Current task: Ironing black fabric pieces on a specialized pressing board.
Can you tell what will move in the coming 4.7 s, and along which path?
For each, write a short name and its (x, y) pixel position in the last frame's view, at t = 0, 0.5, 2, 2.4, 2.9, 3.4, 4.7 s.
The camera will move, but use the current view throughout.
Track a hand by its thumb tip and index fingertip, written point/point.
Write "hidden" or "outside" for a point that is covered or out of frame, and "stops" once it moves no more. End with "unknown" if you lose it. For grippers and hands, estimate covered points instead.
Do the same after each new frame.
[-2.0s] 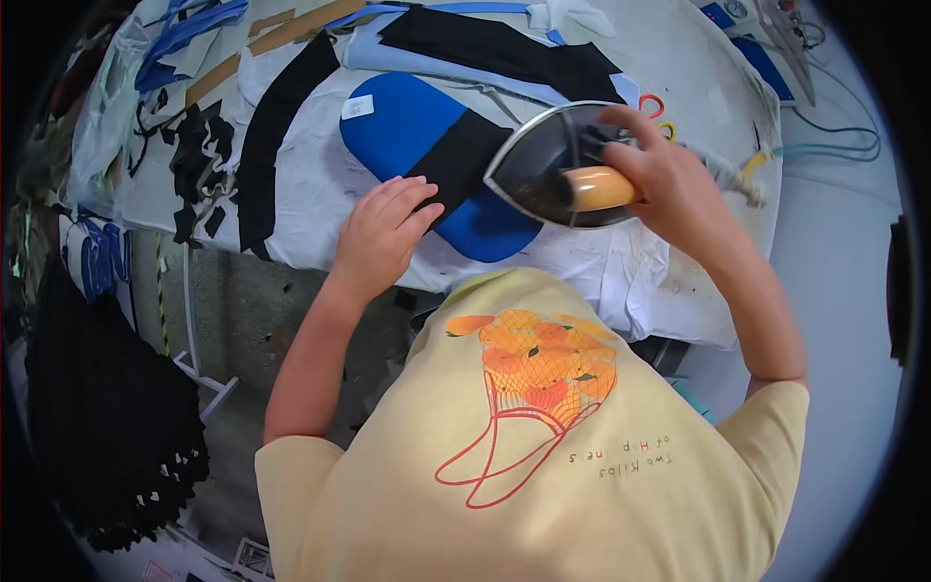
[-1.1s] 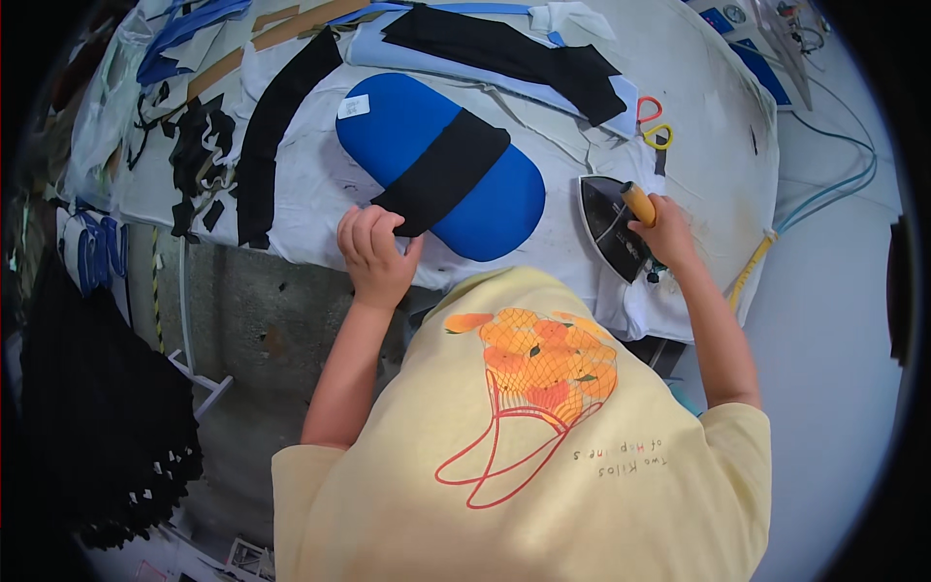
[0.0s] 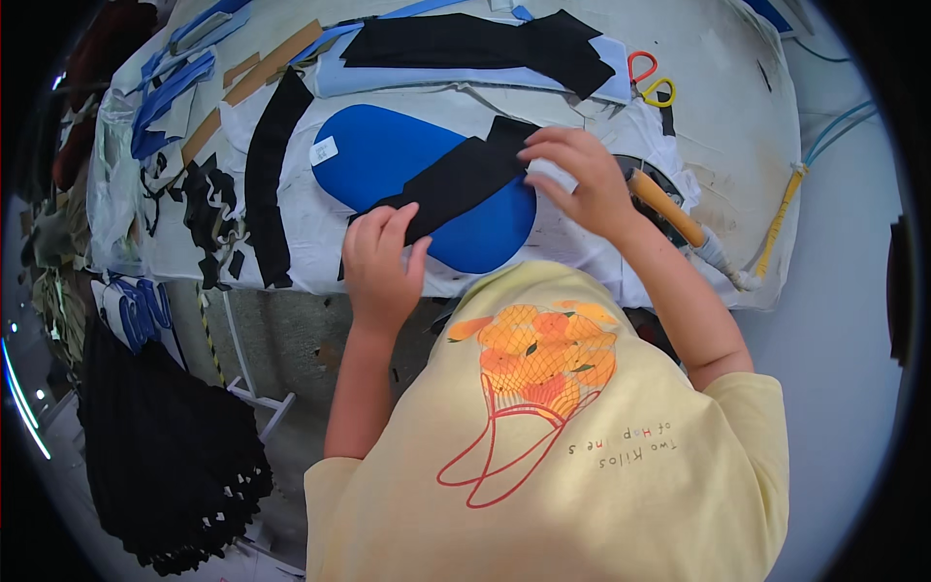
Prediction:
steam iron with wooden handle: (647, 201) (647, 201) (647, 201) (647, 201) (632, 199) (526, 172) (638, 199)
curved black fabric piece: (451, 182) (446, 182) (442, 165) (445, 164) (456, 158) (441, 163) (435, 179)
left hand: (420, 238)/(414, 208) (376, 237)/(368, 214) (455, 240)/(444, 182) (455, 242)/(457, 187) (443, 227)/(451, 184) (421, 212)/(436, 181) (369, 237)/(333, 210)
right hand: (536, 177)/(532, 155) (496, 181)/(498, 172) (486, 231)/(468, 176) (488, 222)/(474, 164) (641, 207)/(657, 200) (573, 183)/(537, 163) (511, 158)/(522, 175)

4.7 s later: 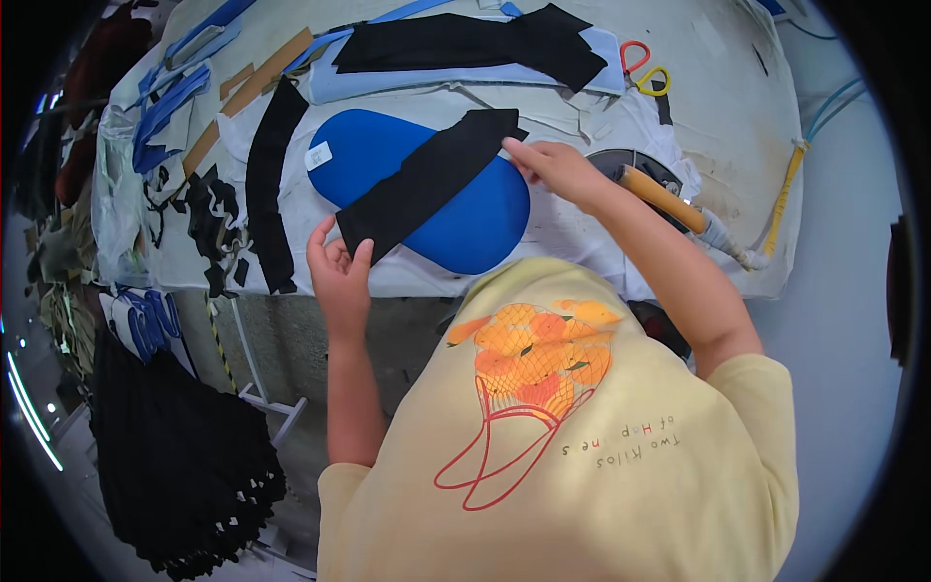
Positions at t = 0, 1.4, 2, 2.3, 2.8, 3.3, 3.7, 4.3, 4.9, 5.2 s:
steam iron with wooden handle: (642, 192) (642, 192) (642, 192) (642, 192) (642, 192) (642, 192) (642, 192) (534, 196) (555, 199) (639, 217)
curved black fabric piece: (429, 180) (461, 152) (458, 148) (458, 148) (464, 154) (468, 154) (469, 155) (454, 163) (455, 167) (467, 157)
left hand: (367, 242)/(331, 217) (433, 228)/(431, 209) (427, 208)/(420, 200) (426, 209)/(422, 203) (436, 222)/(440, 211) (427, 248)/(434, 227) (432, 251)/(435, 233) (401, 243)/(419, 211) (388, 246)/(385, 223) (430, 216)/(410, 212)
right hand: (504, 155)/(517, 172) (461, 220)/(449, 197) (451, 200)/(446, 187) (452, 201)/(446, 191) (514, 158)/(493, 152) (498, 231)/(475, 192) (596, 189)/(613, 153) (588, 209)/(556, 177) (583, 183)/(568, 152) (644, 209)/(652, 184)

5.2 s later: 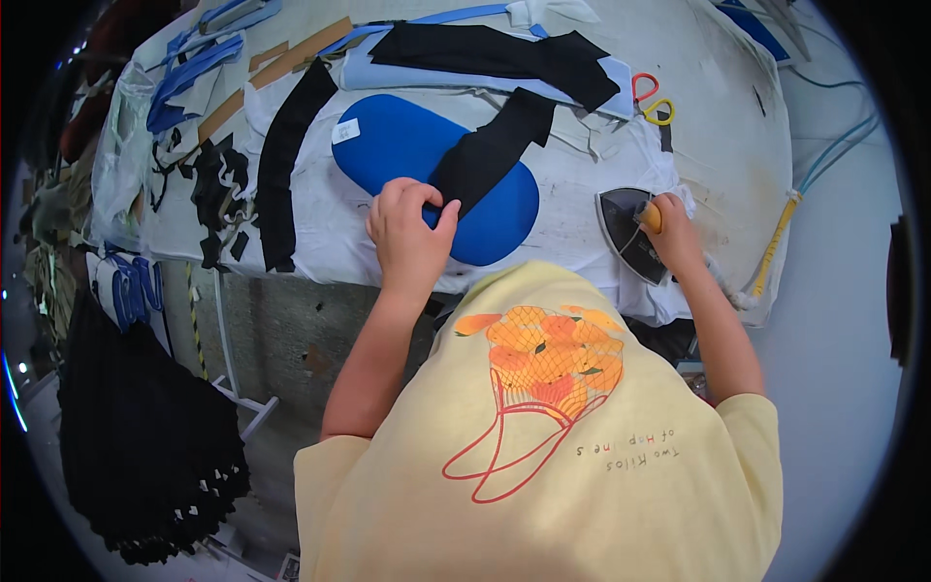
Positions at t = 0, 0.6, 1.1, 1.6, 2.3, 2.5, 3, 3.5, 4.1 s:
curved black fabric piece: (490, 153) (412, 442) (466, 299) (445, 276) (452, 226) (456, 219) (454, 225) stops
left hand: (448, 205)/(430, 197) (278, 546)/(165, 466) (450, 309)/(406, 230) (422, 260)/(413, 243) (447, 171)/(437, 166) (449, 156)/(443, 147) (438, 197)/(452, 173) (435, 196)/(458, 170) (436, 197)/(464, 178)
right hand: (641, 226)/(650, 203) (607, 182)/(628, 146) (482, 299)/(484, 278) (478, 274)/(485, 255) (480, 199)/(500, 209) (487, 193)/(508, 190) (491, 244)/(476, 205) (491, 252)/(476, 205) (496, 263)/(478, 214)

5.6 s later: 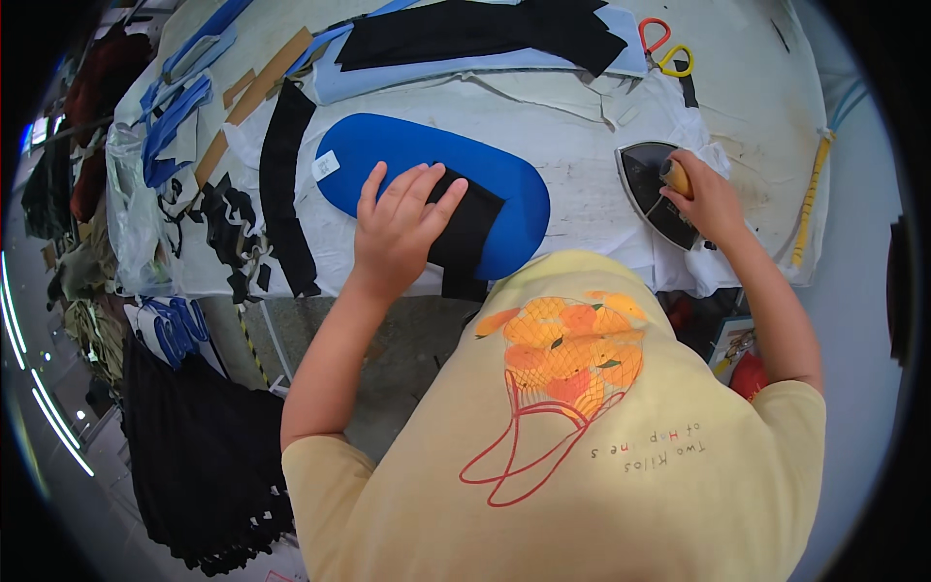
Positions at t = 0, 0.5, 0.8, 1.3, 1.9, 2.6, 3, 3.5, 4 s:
steam iron with wooden handle: (663, 191) (597, 159) (509, 185) (502, 178) (656, 190) (655, 192) (657, 193) (663, 199) (663, 199)
curved black fabric piece: (464, 233) (466, 227) (456, 244) (456, 244) (440, 236) (418, 231) (422, 178) (439, 214) (410, 221)
left hand: (431, 207)/(460, 183) (430, 204)/(443, 168) (409, 206)/(394, 160) (420, 281)/(408, 234) (400, 258)/(404, 251) (453, 271)/(450, 249) (402, 254)/(407, 216) (438, 271)/(447, 236) (473, 252)/(466, 203)
right hand: (663, 195)/(676, 163) (649, 183)/(626, 150) (536, 173)/(501, 154) (527, 169)/(499, 140) (664, 189)/(675, 158) (662, 191)/(676, 168) (665, 192)/(677, 171) (532, 229)/(512, 162) (498, 253)/(472, 180)

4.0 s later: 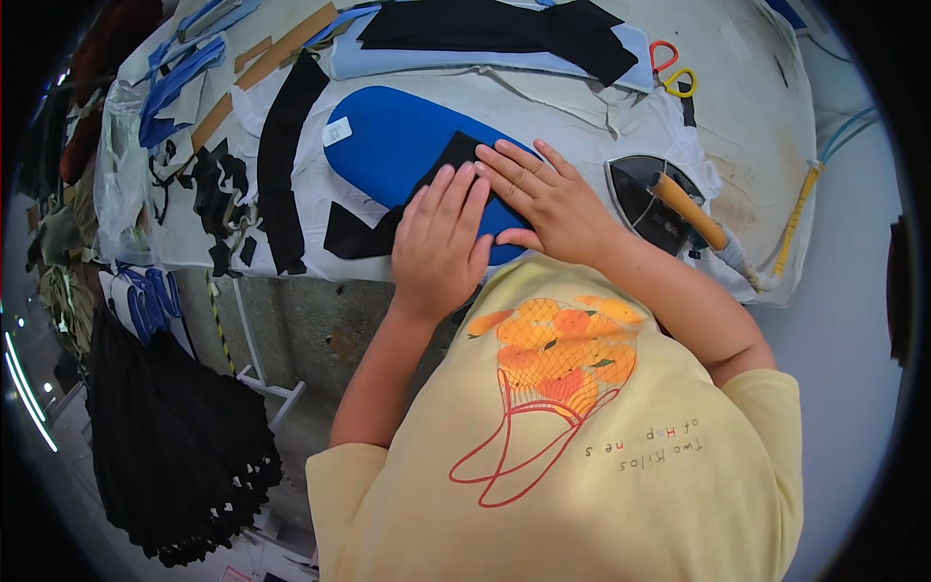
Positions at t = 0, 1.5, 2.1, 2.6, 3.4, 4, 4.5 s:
steam iron with wooden handle: (659, 202) (472, 184) (637, 194) (658, 207) (658, 207) (640, 196) (568, 180)
curved black fabric piece: (415, 199) (389, 233) (434, 198) (462, 207) (507, 219) (506, 220) (491, 218)
left hand: (474, 236)/(475, 185) (359, 260)/(358, 241) (410, 228)/(397, 225) (487, 309)/(467, 196) (408, 199)/(384, 162) (446, 219)/(430, 165) (342, 259)/(331, 229)
right hand: (500, 238)/(483, 164) (494, 188)/(467, 176) (651, 198)/(656, 172) (495, 299)/(481, 266) (564, 201)/(569, 178) (643, 185)/(661, 146) (603, 199)/(607, 156)

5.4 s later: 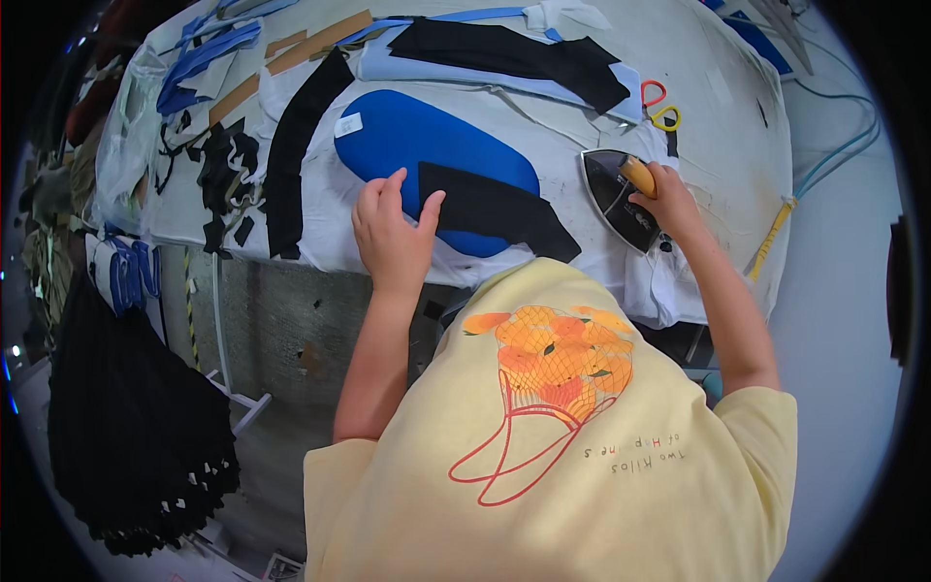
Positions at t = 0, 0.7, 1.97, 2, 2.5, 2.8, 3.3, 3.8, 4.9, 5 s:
steam iron with wooden handle: (624, 196) (638, 194) (638, 194) (638, 194) (638, 194) (638, 194) (638, 194) (625, 186) (655, 210) (655, 210)
curved black fabric piece: (498, 210) (495, 207) (458, 180) (455, 179) (470, 199) (488, 146) (506, 43) (500, 47) stops
curved black fabric piece: (287, 148) (287, 148) (287, 148) (287, 148) (287, 148) (287, 148) (287, 148) (287, 148) (286, 135) (275, 126)
left hand: (427, 198)/(405, 182) (403, 176)/(375, 155) (435, 192)/(439, 141) (427, 187)/(426, 135) (383, 176)/(375, 166) (350, 142)/(342, 139) (382, 5)/outside (299, 104)/(300, 93) (247, 167)/(243, 167) (242, 138)/(239, 136)
right hand: (634, 192)/(648, 169) (559, 228)/(564, 227) (521, 231)/(511, 177) (530, 222)/(526, 169) (568, 215)/(573, 214) (620, 147)/(617, 151) (643, 91)/(639, 82) (620, 185)/(632, 168) (659, 183)/(671, 165) (640, 171)/(649, 149)

